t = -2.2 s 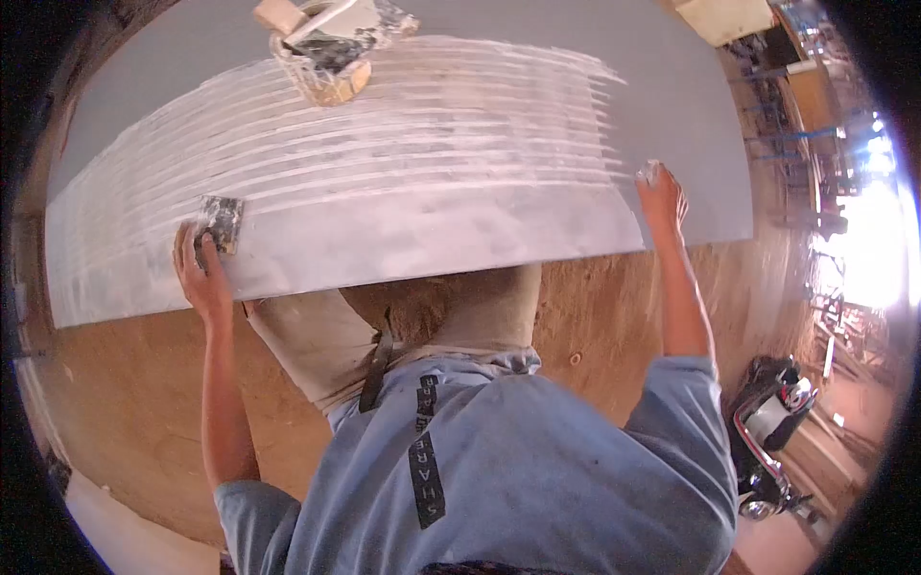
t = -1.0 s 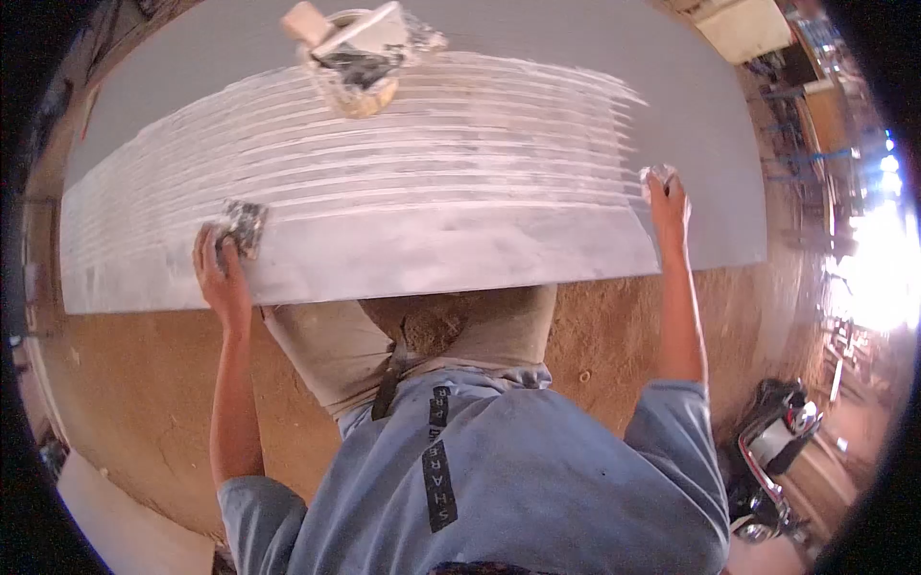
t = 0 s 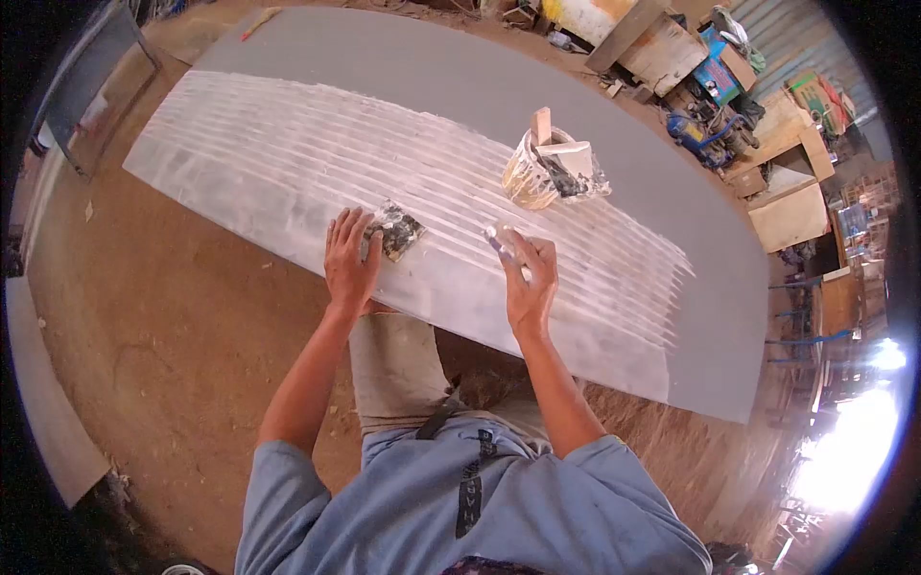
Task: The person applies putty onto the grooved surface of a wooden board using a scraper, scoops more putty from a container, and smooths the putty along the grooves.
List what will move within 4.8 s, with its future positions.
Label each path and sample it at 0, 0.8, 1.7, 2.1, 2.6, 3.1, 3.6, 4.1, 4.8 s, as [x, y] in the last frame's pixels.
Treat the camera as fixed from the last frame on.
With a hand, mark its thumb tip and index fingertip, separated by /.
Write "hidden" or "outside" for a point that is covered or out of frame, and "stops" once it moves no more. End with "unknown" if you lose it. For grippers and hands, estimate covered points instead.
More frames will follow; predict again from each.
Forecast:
wide metal putty scraper: [573, 167] [578, 174] [628, 228] [583, 198] [556, 176] [579, 188] [640, 231] [706, 278] [692, 277]
flat wooden stirring stick: [541, 126] [543, 124] [560, 142] [586, 115] [608, 119] [608, 160] [545, 139] stops
small beige putty spreader: [502, 244] [515, 274] stops
left hand: [376, 234]/[369, 214] [557, 126]/[532, 115] [571, 142]/[566, 128] [597, 104]/[587, 73] [619, 110]/[613, 74] [626, 171]/[645, 145] [564, 149]/[549, 121] [467, 289]/[458, 253] [476, 282]/[457, 247]
right hand: [510, 255]/[514, 235] [601, 192]/[590, 192] [641, 256]/[637, 244] [603, 211]/[595, 206] [578, 190]/[568, 185] [593, 204]/[586, 195] [655, 257]/[647, 246] [711, 293]/[711, 278] [699, 294]/[696, 275]

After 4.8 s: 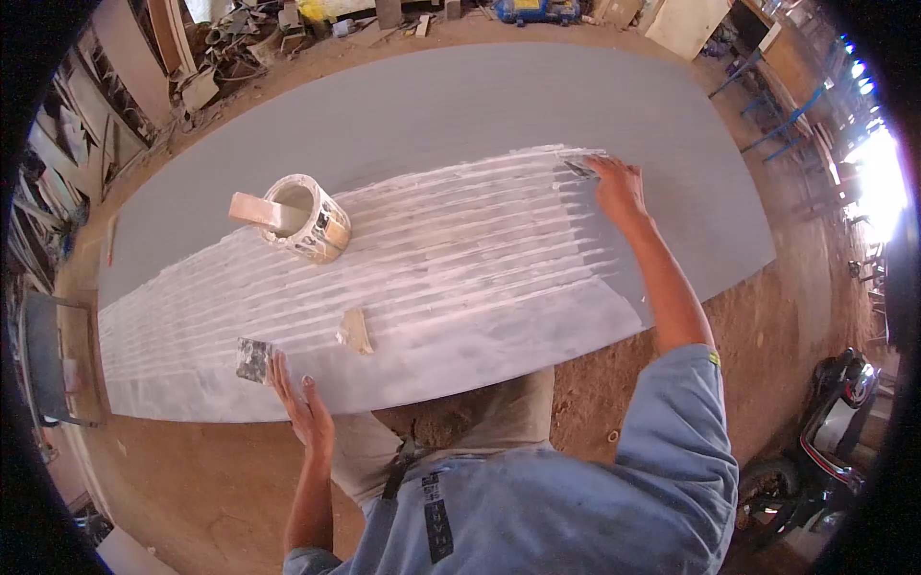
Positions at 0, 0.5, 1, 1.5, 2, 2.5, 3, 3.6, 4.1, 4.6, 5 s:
wide metal putty scraper: [584, 167] [580, 166] [579, 188] [593, 225] [601, 259] [621, 291] [602, 162] [606, 165] [626, 217] [642, 276] [667, 276]
right hand: [606, 179]/[588, 159] [605, 172]/[582, 158] [603, 206]/[579, 189] [618, 242]/[592, 223] [628, 282]/[602, 257] [648, 314]/[623, 291] [622, 177]/[606, 154] [628, 175]/[604, 161] [648, 231]/[623, 216] [664, 300]/[642, 276] [683, 303]/[670, 273]

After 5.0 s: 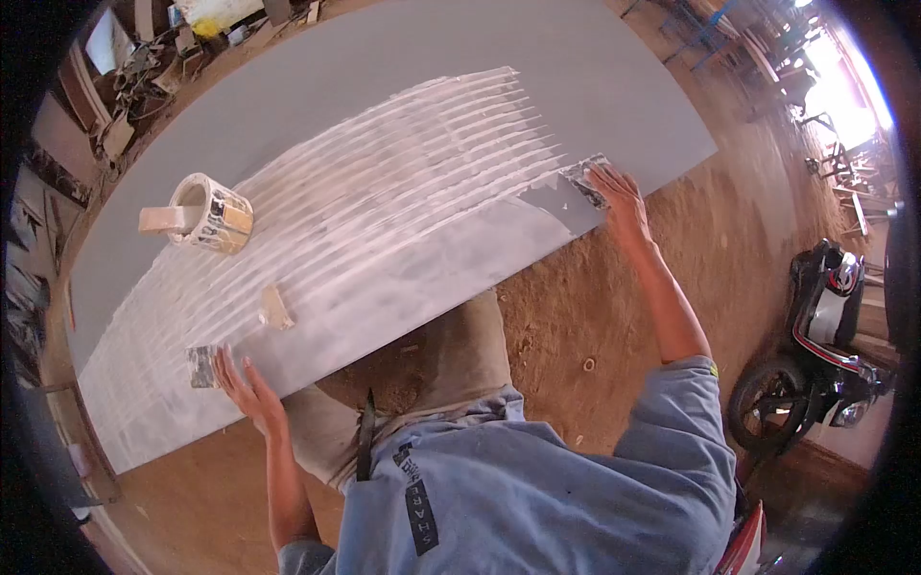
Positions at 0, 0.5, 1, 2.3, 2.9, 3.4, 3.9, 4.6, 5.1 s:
wide metal putty scraper: [587, 178] [619, 163] [549, 190] [619, 167] [490, 249] [621, 186] [637, 180] [547, 238] [504, 255]
right hand: [614, 202]/[590, 173] [630, 181]/[628, 164] [555, 202]/[561, 196] [625, 175]/[625, 165] [509, 262]/[506, 240] [621, 211]/[625, 179] [643, 190]/[641, 170] [559, 264]/[559, 241] [528, 277]/[507, 242]

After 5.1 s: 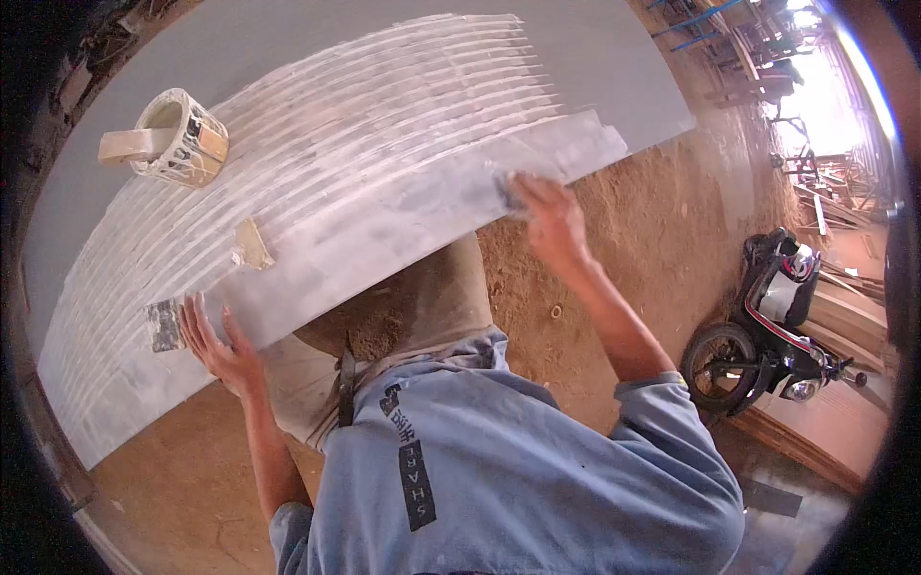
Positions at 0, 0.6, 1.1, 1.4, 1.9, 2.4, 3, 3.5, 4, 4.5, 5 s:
wide metal putty scraper: [509, 191] [499, 201] [569, 159] [535, 208] [471, 166] [386, 215] [469, 135] [529, 24] [531, 32] [512, 30] [473, 54]
right hand: [531, 215]/[514, 178] [529, 221]/[509, 194] [584, 175]/[572, 156] [554, 218]/[543, 194] [495, 179]/[484, 163] [422, 220]/[390, 203] [491, 157]/[487, 128] [554, 37]/[537, 15] [556, 40]/[534, 22] [537, 38]/[515, 22] [503, 56]/[476, 44]

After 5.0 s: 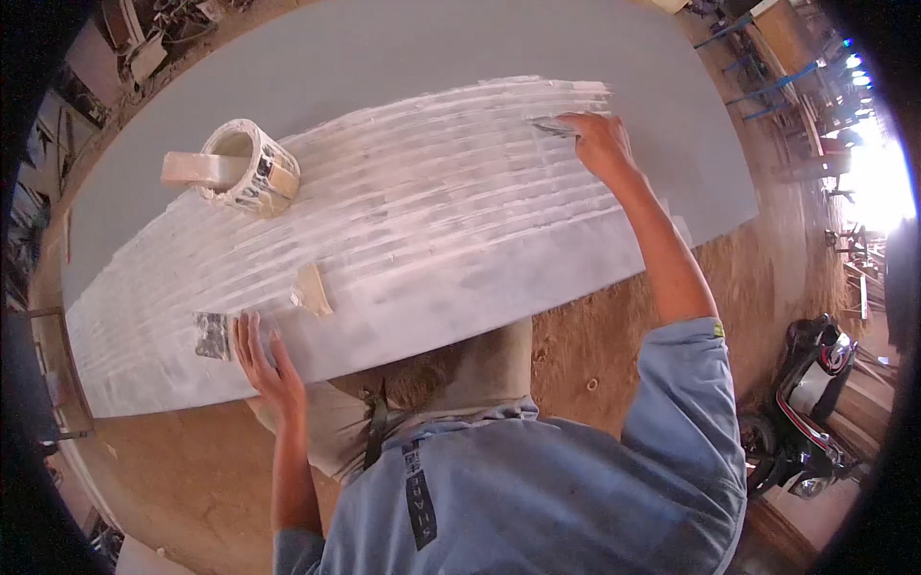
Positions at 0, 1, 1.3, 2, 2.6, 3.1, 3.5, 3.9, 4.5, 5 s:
wide metal putty scraper: [555, 128] [627, 230] [595, 235] [577, 247] [583, 249] [606, 241] [606, 239] [601, 234] [619, 196] [624, 191]
flat wooden stirring stick: [200, 170] [200, 170] [200, 170] [209, 163] [501, 96] [537, 101] stops
putty-smeared can: [250, 168] [250, 168] [250, 168] [264, 165] [515, 134] [544, 134] stops
left hand: [273, 337]/[255, 315] [268, 340]/[243, 318] [209, 247]/[189, 230] [224, 180]/[226, 170] [514, 124]/[484, 99] [453, 288]/[456, 263] [449, 283]/[456, 260] [460, 280]/[458, 251] [469, 272]/[450, 230] [468, 269]/[440, 229]
right hand: [585, 135]/[560, 118] [622, 258]/[625, 234] [574, 254]/[589, 234] [573, 272]/[598, 239] [570, 272]/[591, 236] [583, 254]/[584, 248] [583, 252]/[581, 254] [587, 259]/[575, 254] [610, 222]/[601, 200] [624, 213]/[609, 206]

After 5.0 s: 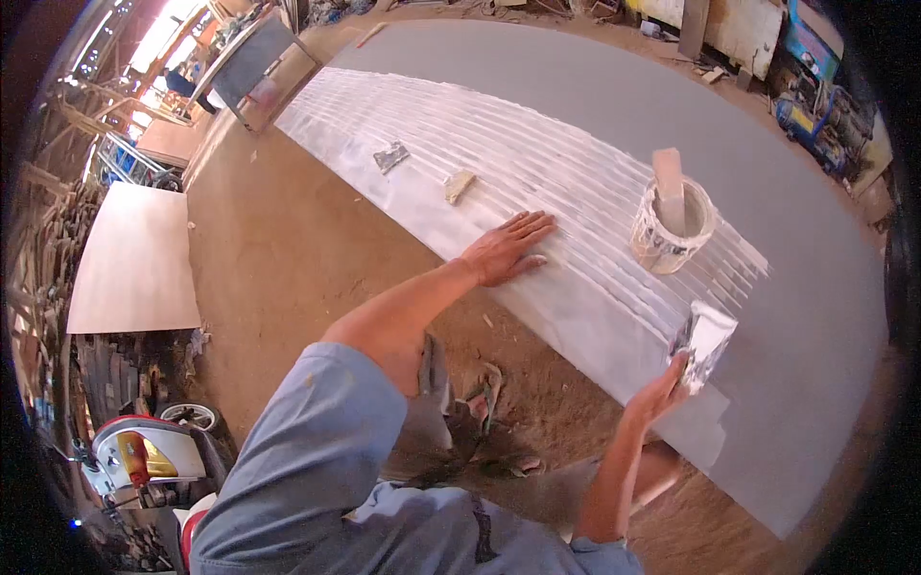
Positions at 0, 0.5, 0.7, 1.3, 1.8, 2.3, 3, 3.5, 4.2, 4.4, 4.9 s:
wide metal putty scraper: [702, 344] [695, 344] [694, 344] [691, 336] [716, 316] [719, 285] [681, 233] [695, 247] [810, 305] [773, 292] [756, 280]
flat wooden stirring stick: [669, 187] [669, 187] [669, 187] [673, 190] [680, 189] [682, 190] [700, 134] [695, 195] [659, 183] stops
left hand: [543, 260]/[553, 221] [540, 257]/[552, 219] [539, 257]/[550, 222] [680, 174]/[672, 158] [692, 192]/[692, 167] [694, 182]/[687, 160] [701, 108]/[691, 64] [733, 231]/[756, 191] [592, 210]/[581, 173] [551, 242]/[542, 209] [555, 236]/[549, 206]
right hand: [682, 355]/[682, 348] [676, 354]/[675, 349] [675, 356]/[672, 353] [671, 350]/[672, 348] [702, 325]/[700, 312] [713, 295]/[713, 282] [699, 251]/[689, 237] [687, 257]/[681, 244] [805, 324]/[802, 310] [776, 312]/[779, 287] [760, 304]/[760, 277]

